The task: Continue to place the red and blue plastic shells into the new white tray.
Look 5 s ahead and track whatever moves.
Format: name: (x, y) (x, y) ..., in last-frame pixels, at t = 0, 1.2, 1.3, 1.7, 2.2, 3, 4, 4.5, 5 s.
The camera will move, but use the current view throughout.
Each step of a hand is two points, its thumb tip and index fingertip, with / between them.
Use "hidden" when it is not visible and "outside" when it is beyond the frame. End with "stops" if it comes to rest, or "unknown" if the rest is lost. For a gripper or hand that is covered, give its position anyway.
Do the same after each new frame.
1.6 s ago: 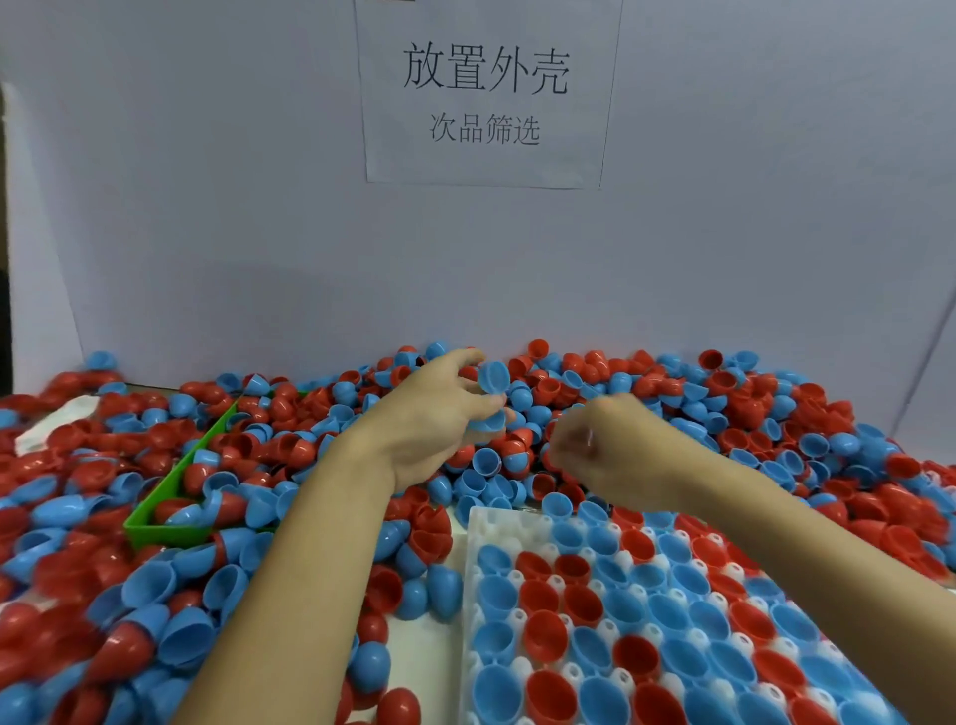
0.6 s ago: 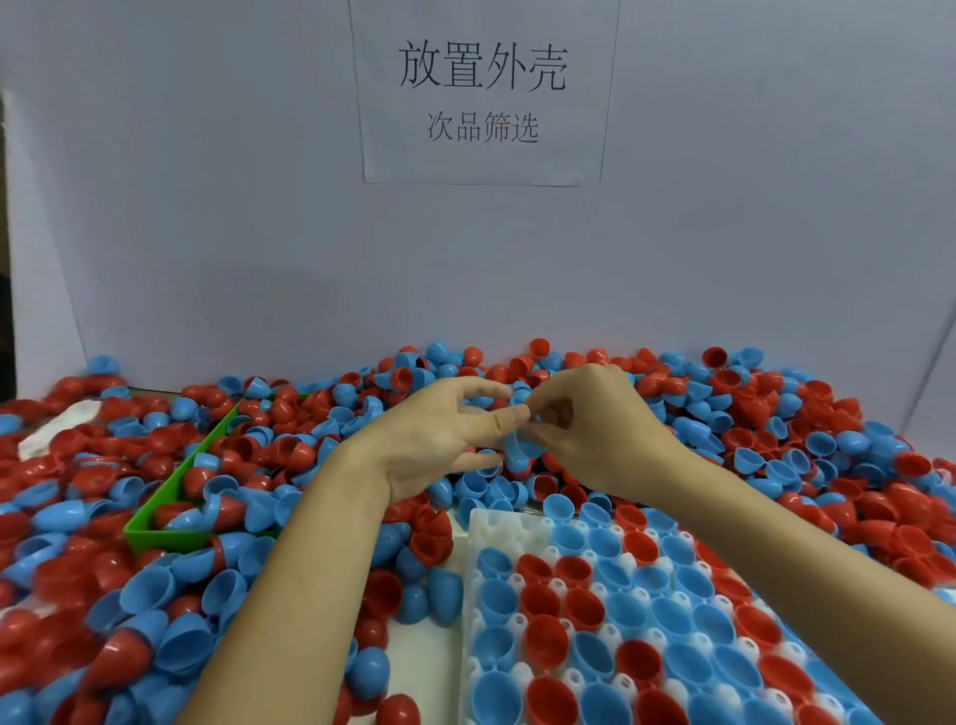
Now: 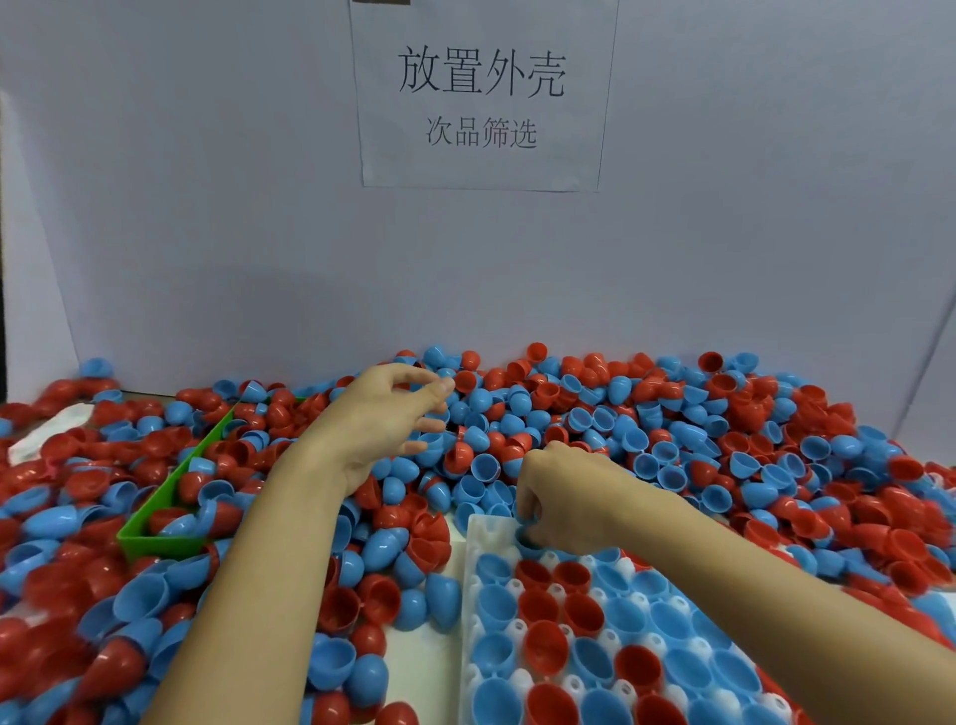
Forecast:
blue plastic shell: hidden hidden hidden hidden (425, 400) (518, 439) (492, 532) (495, 527) (500, 526)
left hand: (451, 376)/(449, 378) (400, 452)/(406, 439) (404, 468)/(405, 449) (406, 475)/(406, 458) (436, 390)/(417, 376) (506, 446)/(554, 375) (419, 403)/(451, 366) (429, 366)/(460, 345) (485, 412)/(485, 460)
right hand: (531, 521)/(551, 527) (535, 480)/(541, 491) (526, 482)/(532, 500) (529, 479)/(555, 502) (527, 445)/(503, 446) (527, 435)/(500, 416) (498, 520)/(525, 524) (517, 493)/(525, 509) (676, 455)/(650, 447)

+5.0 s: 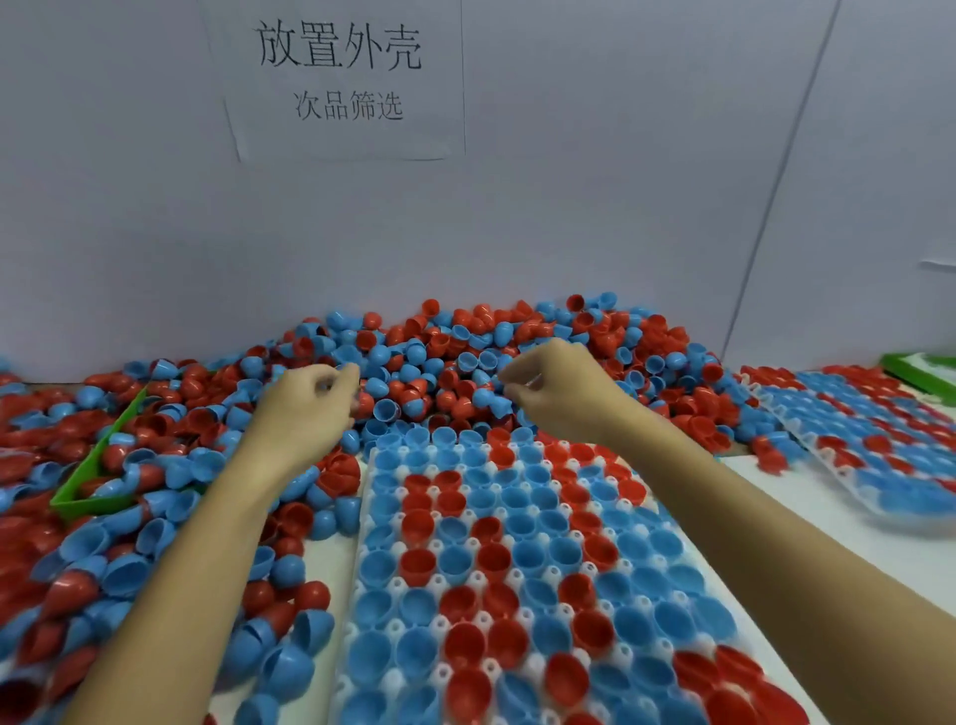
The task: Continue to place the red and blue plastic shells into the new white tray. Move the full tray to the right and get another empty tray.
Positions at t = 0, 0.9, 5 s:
white tray filled with shells: (530, 583) (529, 581) (805, 386)
left hand: (356, 363)/(363, 400) (363, 518)/(356, 550) (777, 408)/(795, 413)
right hand: (512, 380)/(498, 376) (680, 512)/(674, 546) (834, 514)/(797, 523)

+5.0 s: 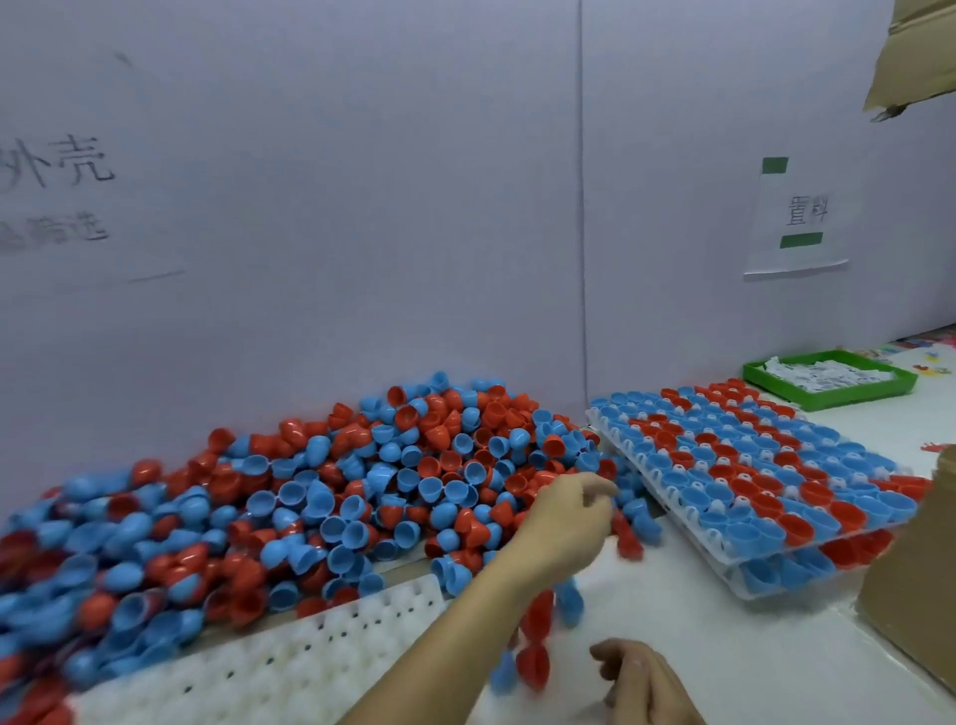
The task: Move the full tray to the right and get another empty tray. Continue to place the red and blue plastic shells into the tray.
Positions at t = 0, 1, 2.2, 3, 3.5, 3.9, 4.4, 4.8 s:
white plastic egg tray: (276, 680) outside outside outside stops
blue plastic shell: hidden hidden (497, 613) (410, 567) outside outside outside outside
left hand: (601, 499)/(626, 496) outside outside/(74, 695) outside outside outside outside outside
right hand: (677, 628)/(641, 651) (434, 618)/(406, 595) (487, 614)/(485, 588) (420, 590)/(408, 579) outside outside (397, 587)/(390, 571) (415, 570)/(403, 560)

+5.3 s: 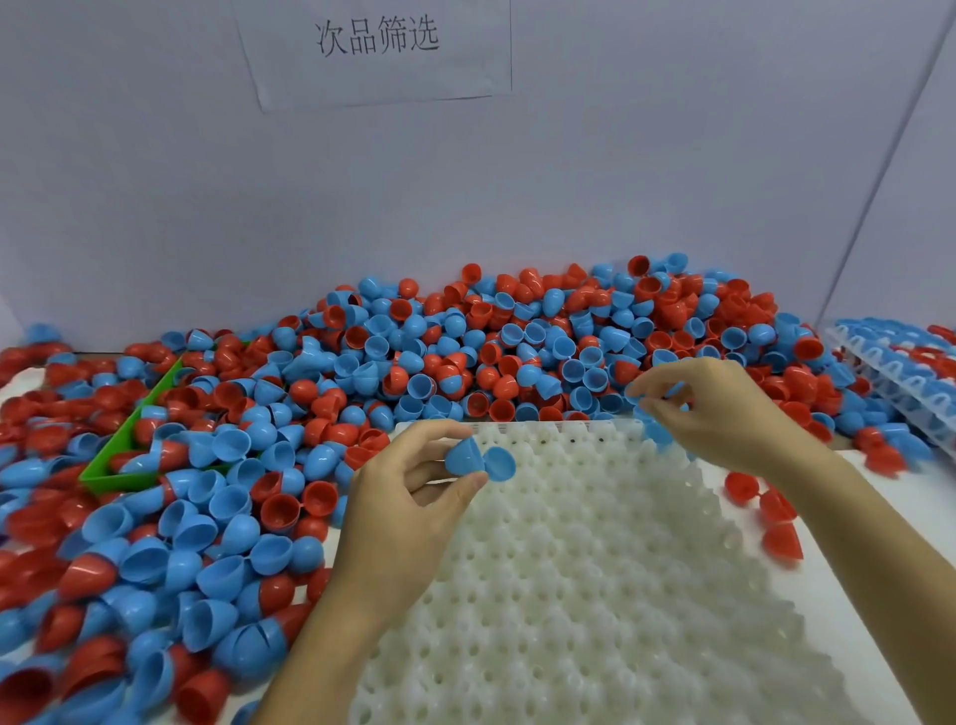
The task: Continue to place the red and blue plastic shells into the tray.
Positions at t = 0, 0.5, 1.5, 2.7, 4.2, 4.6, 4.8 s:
red plastic shell: hidden hidden hidden (536, 485) outside stops
left hand: (486, 475)/(478, 439) (509, 506)/(498, 471) (432, 453)/(447, 439) (533, 517)/(532, 497) (359, 426)/(374, 431) (332, 425)/(348, 431) (270, 412)/(292, 415)
right hand: (643, 397)/(626, 391) (491, 469)/(491, 475) (732, 460)/(735, 453) (569, 493)/(562, 445) outside unknown

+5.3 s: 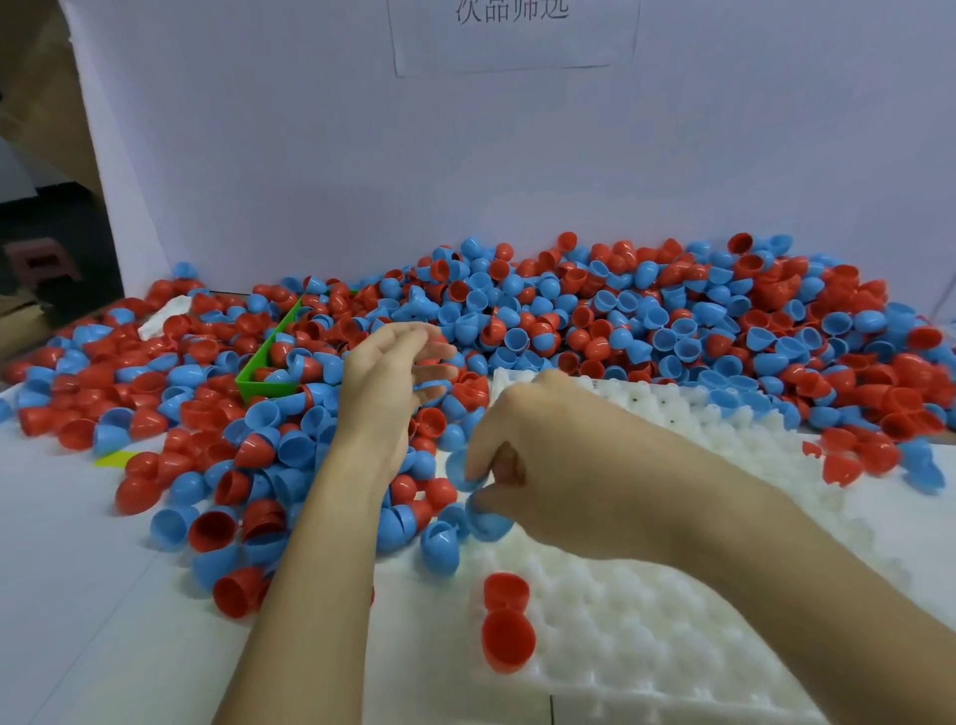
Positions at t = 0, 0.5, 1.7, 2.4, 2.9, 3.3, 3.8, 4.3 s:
blue plastic shell: (478, 496) (622, 577) (563, 626) stops
blue plastic shell: (439, 549) (439, 549) (432, 536) (508, 430) hidden hidden hidden hidden
red plastic shell: hidden hidden hidden (440, 492) (440, 492) (440, 492) (440, 492) (466, 403)
left hand: (419, 332)/(439, 334) (465, 352)/(485, 356) (431, 343)/(450, 345) (519, 407)/(524, 422) (457, 414)/(466, 418) (483, 524)/(476, 505) (468, 456)/(463, 448) (457, 381)/(465, 382)
right hand: (481, 493)/(490, 491) (588, 575)/(597, 563) (419, 548)/(427, 511) (584, 419)/(580, 369) (606, 441)/(587, 409) (606, 446)/(584, 428) stops

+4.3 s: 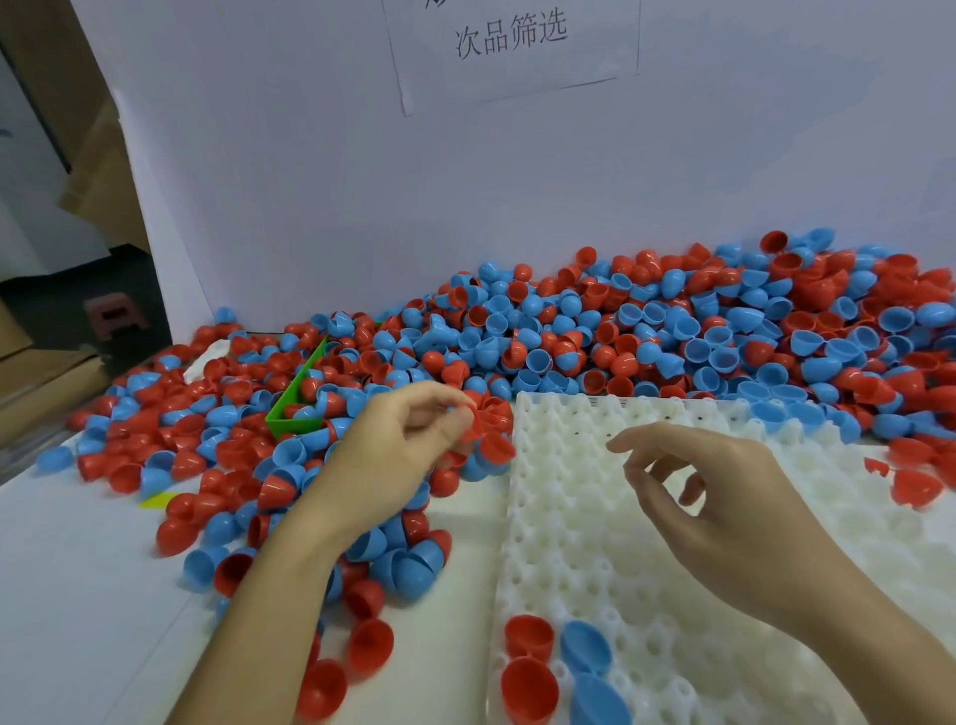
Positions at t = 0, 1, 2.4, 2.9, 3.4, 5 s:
red plastic shell: (481, 433) (604, 454) hidden (645, 669) (648, 680) (648, 680)
blue plastic shell: (478, 463) (615, 512) hidden (336, 250) hidden hidden
left hand: (470, 411)/(480, 411) (613, 525)/(601, 392) unknown
right hand: (631, 475)/(600, 456) (615, 465)/(591, 449) unknown

